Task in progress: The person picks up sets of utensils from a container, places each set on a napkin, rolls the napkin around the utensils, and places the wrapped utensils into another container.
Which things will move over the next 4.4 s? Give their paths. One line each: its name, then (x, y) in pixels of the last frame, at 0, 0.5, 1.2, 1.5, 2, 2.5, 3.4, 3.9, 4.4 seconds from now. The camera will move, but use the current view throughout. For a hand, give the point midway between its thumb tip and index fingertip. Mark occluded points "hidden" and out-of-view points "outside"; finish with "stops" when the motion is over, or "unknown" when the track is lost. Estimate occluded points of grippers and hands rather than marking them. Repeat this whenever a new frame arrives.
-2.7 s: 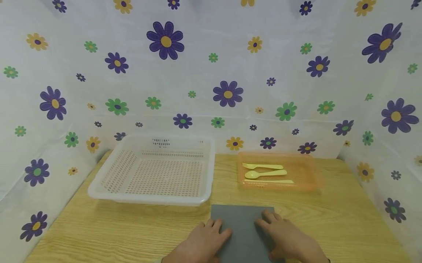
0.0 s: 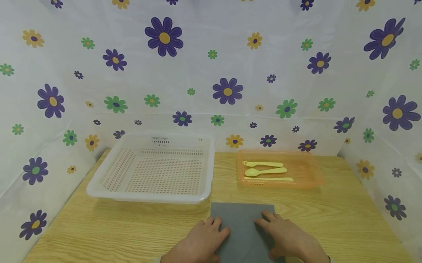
left hand: (217, 240) (217, 236) (216, 233) (215, 233) (214, 235) (213, 236) (213, 227) stops
right hand: (253, 232) (252, 233) (254, 239) (253, 237) (252, 235) (253, 229) (251, 233) (251, 237) (247, 241)

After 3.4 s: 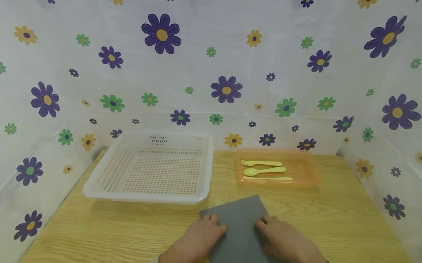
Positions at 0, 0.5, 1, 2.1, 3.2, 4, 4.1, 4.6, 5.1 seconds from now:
left hand: (212, 227) (213, 227) (214, 226) (217, 231) (214, 234) (212, 234) stops
right hand: (250, 232) (250, 237) (246, 241) (244, 242) (245, 239) (248, 235) stops

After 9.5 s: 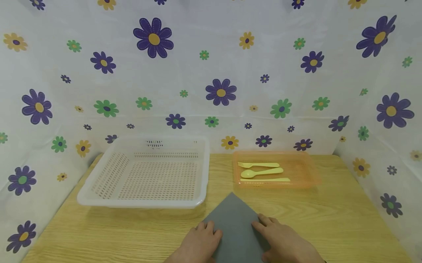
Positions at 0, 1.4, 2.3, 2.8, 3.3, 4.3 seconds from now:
left hand: (209, 243) (209, 244) (209, 243) (209, 243) (212, 238) (239, 185)

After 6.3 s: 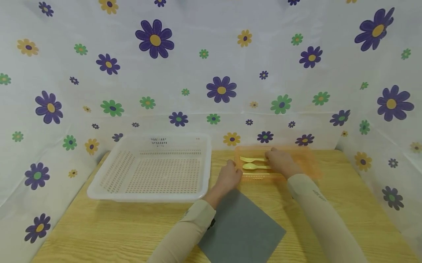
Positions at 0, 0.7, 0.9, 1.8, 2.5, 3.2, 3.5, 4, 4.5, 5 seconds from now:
yellow plastic fork: (260, 159) (260, 157) (260, 156) (263, 150) (265, 148) (266, 148) (267, 147) (261, 152) (250, 174) (244, 190)
left hand: (229, 164) (229, 165) (229, 165) (230, 169) (230, 170) (231, 175) (231, 177) (232, 179) (230, 192) (222, 210)
right hand: (257, 159) (258, 158) (259, 156) (259, 151) (259, 152) (258, 152) (256, 150) (248, 154) (239, 171) (234, 185)

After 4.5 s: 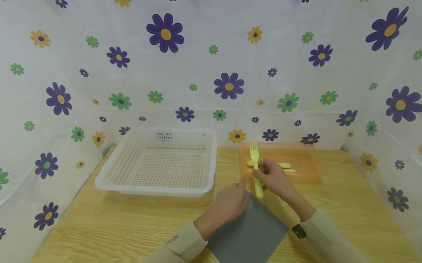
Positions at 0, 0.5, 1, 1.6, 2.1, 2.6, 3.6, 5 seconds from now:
yellow plastic fork: (256, 170) (249, 186) (241, 200) (236, 207) (232, 211) stops
left hand: (234, 188) (227, 205) (220, 212) (221, 215) (218, 215) (219, 216) (220, 212) (217, 217)
right hand: (245, 168) (239, 181) (232, 193) (226, 200) (223, 204) (222, 205) (224, 209) (229, 211)

